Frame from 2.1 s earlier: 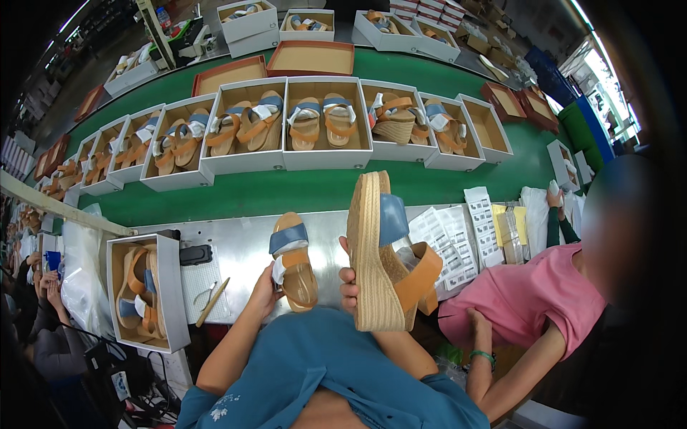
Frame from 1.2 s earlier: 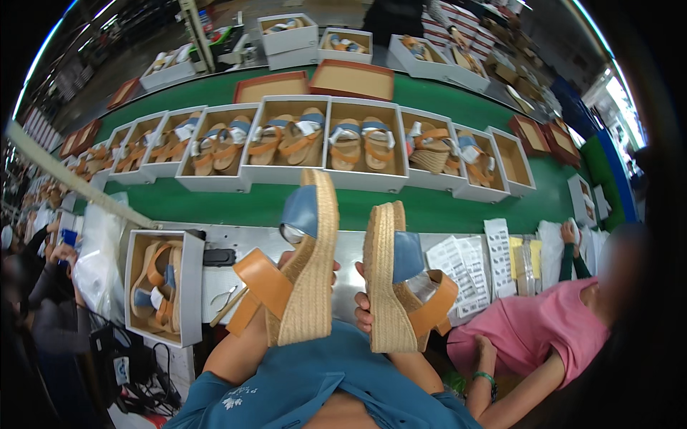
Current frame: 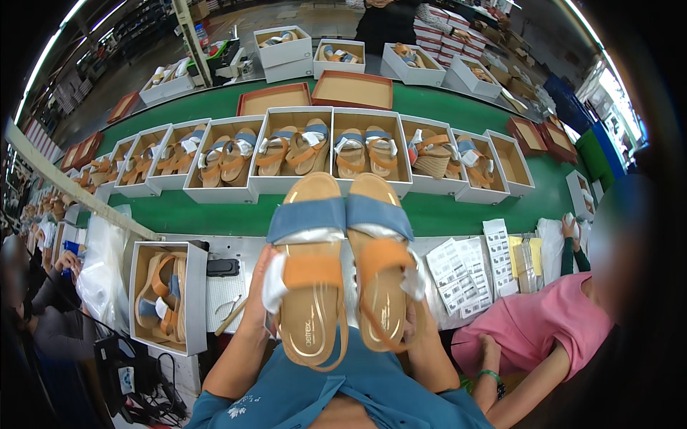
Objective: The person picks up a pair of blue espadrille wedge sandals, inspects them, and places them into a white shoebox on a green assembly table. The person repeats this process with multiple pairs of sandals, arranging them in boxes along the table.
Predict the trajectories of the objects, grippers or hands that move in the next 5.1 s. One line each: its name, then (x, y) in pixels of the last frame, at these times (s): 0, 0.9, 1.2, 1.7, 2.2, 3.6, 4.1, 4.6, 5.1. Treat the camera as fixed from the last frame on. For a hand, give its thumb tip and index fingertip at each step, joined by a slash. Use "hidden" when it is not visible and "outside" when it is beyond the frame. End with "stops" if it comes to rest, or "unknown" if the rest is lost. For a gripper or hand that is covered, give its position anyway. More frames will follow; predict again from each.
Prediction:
blue and tan wedge sandal: (309, 268) (278, 250) (274, 254) (311, 293) (314, 284) (510, 160) (504, 153) (504, 153) hidden
blue and tan wedge sandal: (381, 257) (337, 237) (311, 206) (338, 227) (362, 234) (522, 145) (516, 156) (516, 156) hidden
blue and tan wedge sandal: (471, 162) (471, 162) (471, 162) (471, 162) (471, 162) (471, 162) (471, 162) (477, 167) (482, 142)
blue and tan wedge sandal: (484, 169) (484, 169) (484, 169) (484, 169) (484, 169) (484, 169) (484, 169) (488, 184) (503, 146)
left hand: (274, 257)/(282, 241) (299, 261)/(305, 236) (282, 310)/(288, 250) (295, 321)/(290, 256) (287, 309)/(295, 265) (303, 322)/(300, 298) (304, 314)/(300, 290) (304, 310)/(301, 287) (302, 303)/(298, 284)
right hand: (402, 266)/(376, 254) (410, 230)/(405, 212) (337, 287)/(335, 260) (346, 282)/(346, 261) (361, 267)/(365, 253) (528, 152)/(530, 149) (490, 163)/(496, 166) (491, 170)/(491, 170) (506, 140)/(507, 142)

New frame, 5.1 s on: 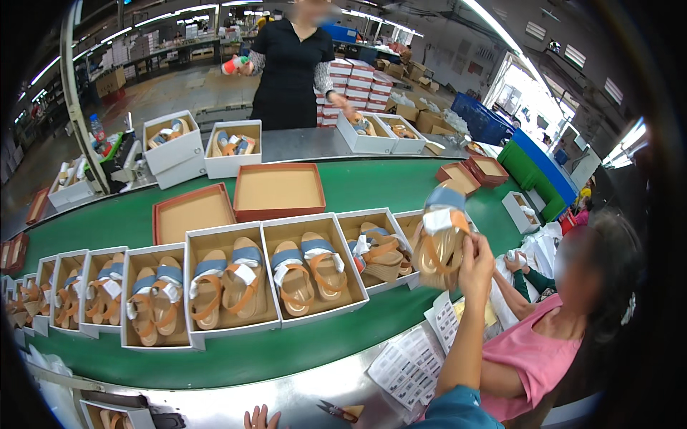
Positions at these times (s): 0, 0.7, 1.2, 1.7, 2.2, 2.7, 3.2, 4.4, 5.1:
blue and tan wedge sandal: (438, 238) (237, 404) (265, 422) (265, 422) (265, 422) (265, 422) (265, 422) (286, 403) (298, 406)
blue and tan wedge sandal: (457, 231) (273, 398) (299, 412) (299, 412) (299, 412) (299, 412) (299, 412) (353, 367) (365, 359)
blue and tan wedge sandal: (378, 258) (378, 258) (378, 258) (389, 255) (387, 263) (363, 265) (378, 270) stops
blue and tan wedge sandal: (381, 237) (381, 237) (381, 237) (383, 236) (384, 240) (382, 251) (402, 278) stops
white shoebox: (413, 231) (413, 231) (413, 231) (427, 241) (427, 236) (421, 239) (426, 256) stops
white shoebox: (377, 250) (377, 250) (390, 249) (389, 249) (384, 253) (364, 257) (380, 269) stops
white shoebox with sandals: (231, 281) (231, 281) (231, 281) (238, 291) (233, 293) (223, 296) (231, 303) stops
left hand: outside/(277, 414) outside/(241, 420) (227, 387)/(215, 369) (223, 353)/(211, 349) (208, 354)/(197, 350) (183, 352)/(172, 346) outside outside/(305, 423) (304, 426)/(289, 414)
right hand: (469, 240)/(469, 238) outside (425, 279)/(437, 273) (424, 265)/(424, 259) (420, 270)/(418, 260) (390, 272)/(390, 261) (380, 371)/(379, 354) (394, 407)/(353, 404) (390, 398)/(359, 399)

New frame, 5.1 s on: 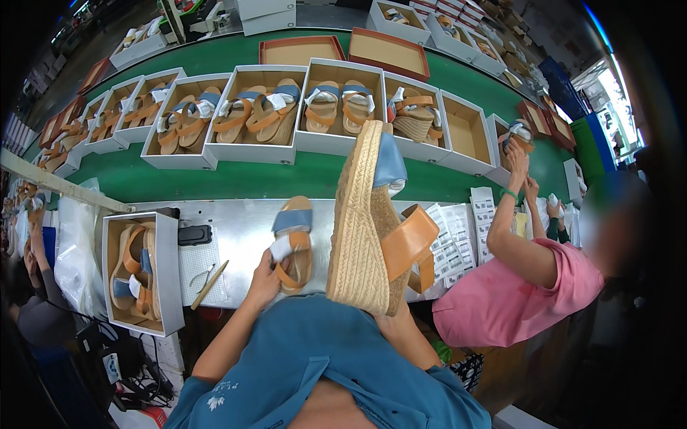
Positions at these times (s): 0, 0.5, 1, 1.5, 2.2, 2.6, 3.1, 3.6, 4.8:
blue and tan wedge sandal: (292, 243) (278, 242) (278, 242) (278, 242) (278, 242) (278, 242) (278, 242) (278, 242) (250, 232)
blue and tan wedge sandal: (376, 223) (360, 230) (361, 228) (377, 217) (371, 217) (357, 226) (343, 230) (350, 205) (293, 232)
left hand: (287, 259)/(279, 245) (324, 268)/(302, 202) (323, 277)/(304, 214) (226, 300)/(222, 299) (224, 291)/(220, 289) (218, 276)/(217, 277) (309, 255)/(315, 242) (253, 262)/(247, 239) (219, 250)/(251, 229)
right hand: (383, 243)/(351, 233) (359, 270)/(327, 236) (335, 287)/(320, 237) (343, 294)/(372, 255) (359, 295)/(381, 249) (361, 252)/(342, 244) (360, 255)/(327, 244) (351, 252)/(355, 216) (322, 282)/(329, 238)

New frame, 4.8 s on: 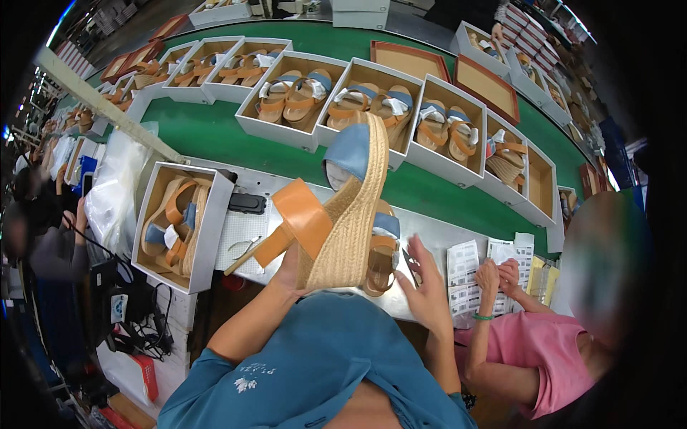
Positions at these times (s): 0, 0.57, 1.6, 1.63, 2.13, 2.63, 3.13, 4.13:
blue and tan wedge sandal: (335, 214) (416, 212) (319, 230) stops
blue and tan wedge sandal: (382, 249) (382, 249) (382, 249) (382, 249) (382, 249) (382, 249) (382, 249) (417, 202)
white shoebox: (539, 184) (539, 184) (540, 192) (536, 191) (540, 176) (569, 152) (374, 102) (277, 155)
left hand: (308, 221)/(344, 212) (351, 319)/(375, 281) (297, 232)/(297, 226) (297, 231)/(296, 224) (269, 208)/(269, 202) (296, 196)/(296, 187) (302, 162)/(316, 147) (239, 212)/(248, 194)
right hand: (392, 284)/(410, 243) (453, 256)/(396, 221) (522, 203)/(513, 207) (522, 205)/(514, 207) (531, 199)/(540, 200) (564, 185)/(561, 193) (358, 232)/(366, 215) (442, 264)/(423, 228)

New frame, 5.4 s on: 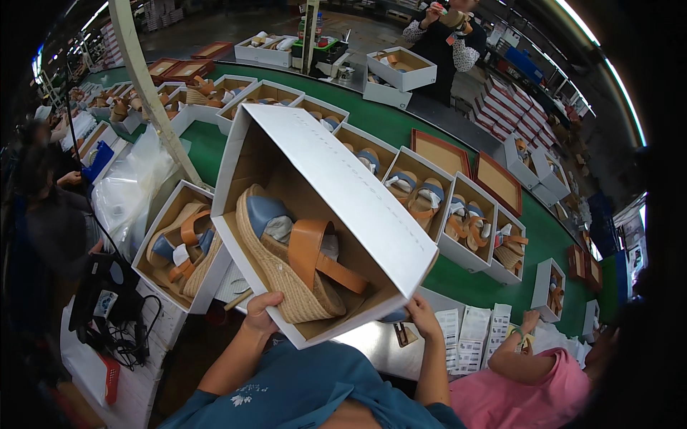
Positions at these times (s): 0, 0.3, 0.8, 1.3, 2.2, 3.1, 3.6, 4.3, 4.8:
blue and tan wedge sandal: (395, 315) (459, 276) (380, 231) (344, 227) (465, 126) (447, 114) (447, 114) hidden hidden
blue and tan wedge sandal: (295, 257) (307, 256) (317, 275) (318, 262) (454, 127) (439, 107) (439, 107) hidden hidden
blue and tan wedge sandal: (509, 249) (509, 249) (509, 249) (509, 249) (509, 249) (509, 249) (511, 247) (515, 239) (394, 270)
blue and tan wedge sandal: (502, 266) (502, 266) (502, 266) (502, 266) (502, 266) (502, 266) (510, 282) (529, 252) (415, 282)
white shoebox: (320, 223) (324, 229) (327, 260) (325, 240) (460, 135) (430, 110) stops
left hand: (273, 296)/(292, 270) (293, 285)/(306, 268) (308, 300)/(308, 278) (305, 289)/(310, 272) (332, 292)/(331, 269) (323, 280)/(322, 261) (318, 280)/(317, 260) (318, 282)/(315, 262) (361, 292)/(365, 260)
right hand: (405, 297)/(399, 294) (482, 314)/(482, 299) (422, 265)/(435, 243) (377, 294)/(405, 277) (462, 137)/(461, 142) (526, 221)/(533, 218) (523, 249)/(524, 252) (532, 241)/(532, 246) (435, 273)/(433, 274)

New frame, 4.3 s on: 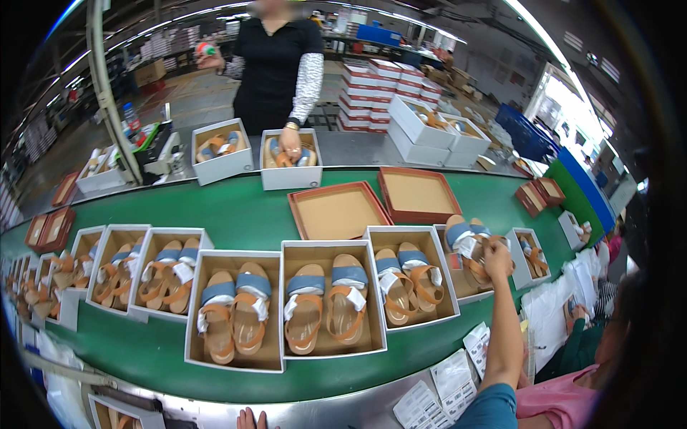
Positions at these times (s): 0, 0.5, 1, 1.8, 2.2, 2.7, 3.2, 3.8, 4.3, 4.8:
blue and tan wedge sandal: (466, 252) (346, 388) (281, 426) (281, 426) (281, 426) (281, 426) (281, 426) (303, 414) (292, 428) outside
blue and tan wedge sandal: (485, 245) (376, 383) (319, 415) (319, 415) (319, 415) (319, 415) (319, 415) (342, 404) (366, 408) (361, 416)
white shoebox: (468, 263) (468, 263) (468, 263) (471, 249) (468, 247) (450, 251) (404, 275) (407, 285) stops
white shoebox with sandals: (411, 279) (411, 279) (411, 279) (425, 272) (419, 267) (397, 275) (328, 293) (330, 310) stops
white shoebox with sandals: (331, 299) (331, 299) (331, 299) (329, 300) (326, 299) (314, 300) (242, 307) (240, 326) stops
white shoebox with sandals: (236, 310) (236, 310) (236, 310) (247, 312) (251, 319) (222, 320) (169, 310) (163, 327) stops
white shoebox with sandals: (169, 273) (169, 273) (169, 273) (183, 272) (183, 298) (145, 322) (116, 304) (109, 317) stops
white shoebox with sandals: (118, 268) (118, 268) (118, 268) (125, 268) (120, 300) (101, 308) (94, 298) (75, 307) stops
left hand: outside/(262, 415) outside/(304, 417) outside (143, 303)/(140, 305) (145, 337)/(142, 336) (115, 351)/(112, 347) (233, 428)/(227, 418) outside outside outside
right hand: (488, 247)/(491, 248) (391, 408)/(388, 407) (368, 400)/(368, 395) (466, 273)/(472, 267) (455, 274)/(457, 271) (434, 280)/(436, 275) (362, 301)/(368, 301) outside/(355, 420) outside outside

